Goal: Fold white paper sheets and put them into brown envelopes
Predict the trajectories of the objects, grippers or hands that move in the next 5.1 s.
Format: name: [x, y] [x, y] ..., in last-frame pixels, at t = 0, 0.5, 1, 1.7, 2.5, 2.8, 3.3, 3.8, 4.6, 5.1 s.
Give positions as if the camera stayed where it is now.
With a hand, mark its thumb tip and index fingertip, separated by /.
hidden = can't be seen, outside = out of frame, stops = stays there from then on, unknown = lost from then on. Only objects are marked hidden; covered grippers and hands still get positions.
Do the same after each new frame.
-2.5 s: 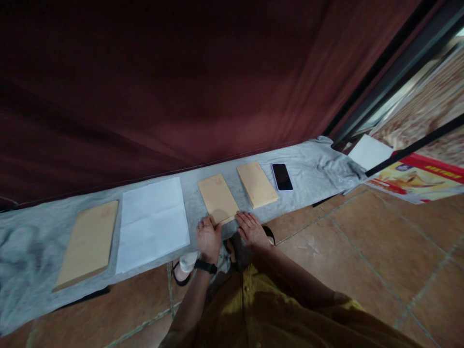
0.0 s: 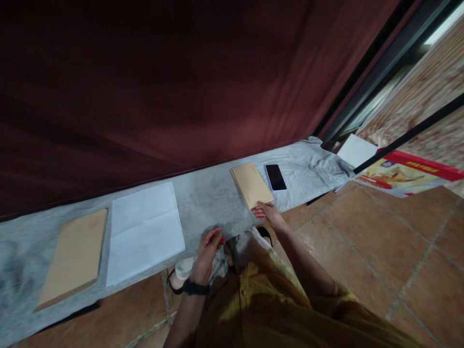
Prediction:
white paper sheet: [145, 230] [145, 230] [145, 230] [144, 226] [145, 225] [145, 226] [145, 227] [146, 226] [149, 224] [159, 221]
left hand: [222, 232]/[222, 231] [221, 234]/[221, 232] [183, 244]/[182, 237] [148, 256]/[123, 256] [146, 254]/[116, 252] [145, 254]/[113, 253] [139, 256]/[104, 256] [133, 257]/[102, 257] [126, 260]/[118, 258] [139, 254]/[133, 250]

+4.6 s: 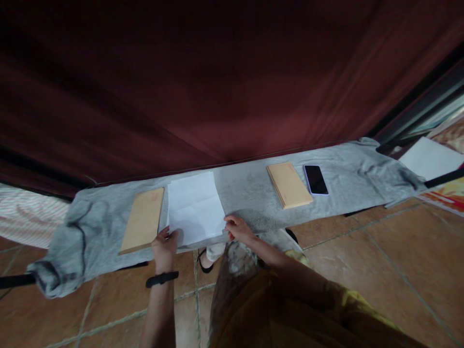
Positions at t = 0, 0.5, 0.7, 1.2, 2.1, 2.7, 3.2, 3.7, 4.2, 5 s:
white paper sheet: [195, 205] [202, 203] [207, 202] [240, 198] [246, 198] stops
left hand: [176, 230]/[170, 228] [187, 228]/[182, 224] [194, 228]/[188, 223] [224, 221]/[219, 207] [244, 224]/[252, 209] [256, 223]/[253, 209] [255, 231]/[256, 212] [272, 226]/[272, 207] [287, 220]/[291, 204] [290, 222]/[290, 206]

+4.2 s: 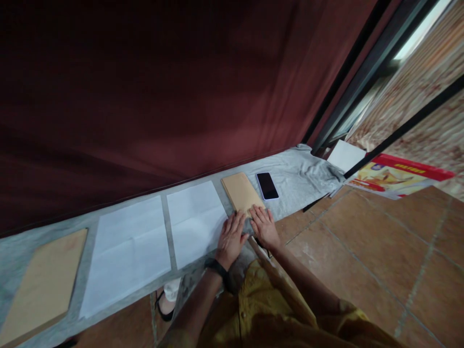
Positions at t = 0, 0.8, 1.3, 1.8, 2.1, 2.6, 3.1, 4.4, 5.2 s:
left hand: [245, 234]/[246, 216] [249, 235]/[247, 218] [248, 236]/[247, 218] [248, 237]/[247, 219] [248, 237]/[248, 219] [250, 239]/[246, 220] [204, 239]/[193, 224] [173, 242]/[169, 231] [165, 250]/[155, 238]
right hand: [253, 222]/[249, 210] [256, 224]/[253, 212] [261, 222]/[260, 207] [251, 228]/[248, 215] [258, 225]/[254, 213] [253, 233]/[251, 217] [214, 232]/[208, 220] [219, 224]/[218, 212] [220, 225]/[217, 214]

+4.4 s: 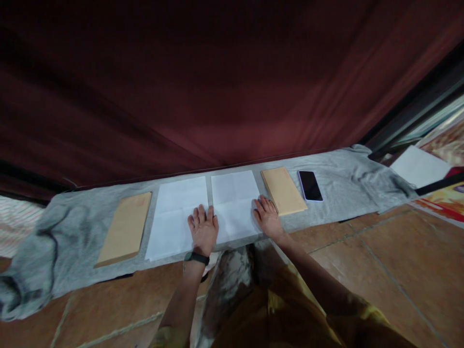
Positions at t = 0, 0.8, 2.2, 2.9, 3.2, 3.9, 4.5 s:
white paper sheet: [236, 203] [236, 203] [238, 204] [238, 206] [237, 207] [238, 213] [239, 216]
left hand: [214, 219]/[211, 208] [207, 223]/[199, 211] [200, 243]/[195, 230] [196, 239]/[200, 239] [203, 242]/[203, 234] [237, 226]/[241, 213] [248, 232]/[248, 218]
right hand: [255, 212]/[255, 201] [256, 213]/[254, 202] [258, 235]/[253, 221] [261, 230]/[251, 225] [262, 232]/[253, 227] [267, 246]/[256, 240] [280, 244]/[263, 228]

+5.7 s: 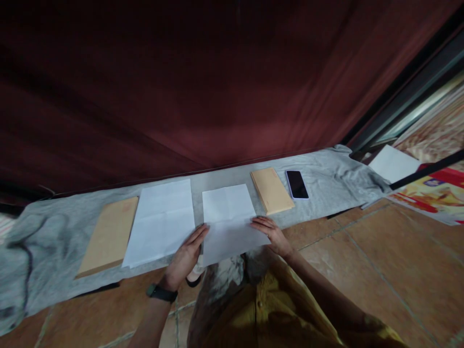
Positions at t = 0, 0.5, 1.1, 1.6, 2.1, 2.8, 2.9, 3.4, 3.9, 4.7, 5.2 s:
white paper sheet: [230, 220] [230, 219] [229, 218] [229, 219] [228, 211] stops
left hand: [197, 246]/[210, 228] [203, 240]/[213, 228] [203, 239]/[213, 225] [203, 240]/[215, 227] [205, 229]/[208, 229] [205, 224]/[203, 224] [205, 223]/[201, 221] [205, 223]/[200, 217] [205, 223]/[203, 219] [231, 238]/[231, 223] [227, 242]/[232, 225]
right hand: [256, 241]/[250, 226] [260, 232]/[250, 220] [257, 229]/[249, 217] [254, 232]/[249, 216] [253, 219]/[251, 217] [251, 217]/[255, 204] [251, 217]/[255, 203] [250, 218]/[250, 208] [247, 219]/[247, 213] [247, 219]/[247, 213] [225, 239]/[223, 224]

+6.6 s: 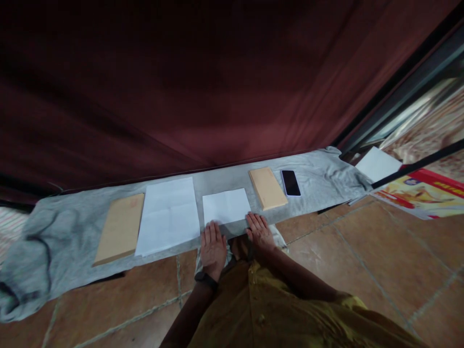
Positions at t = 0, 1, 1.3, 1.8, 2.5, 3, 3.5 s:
left hand: [224, 237]/[217, 223] [231, 236]/[229, 221] [229, 237]/[222, 222] [225, 239]/[216, 223] [225, 239]/[214, 224] [241, 235]/[236, 220] [237, 239]/[236, 223]
right hand: [248, 229]/[247, 217] [233, 232]/[229, 220] [236, 232]/[233, 220] [249, 230]/[245, 218] [253, 229]/[250, 216] [253, 229]/[251, 217] [232, 223]/[227, 216]

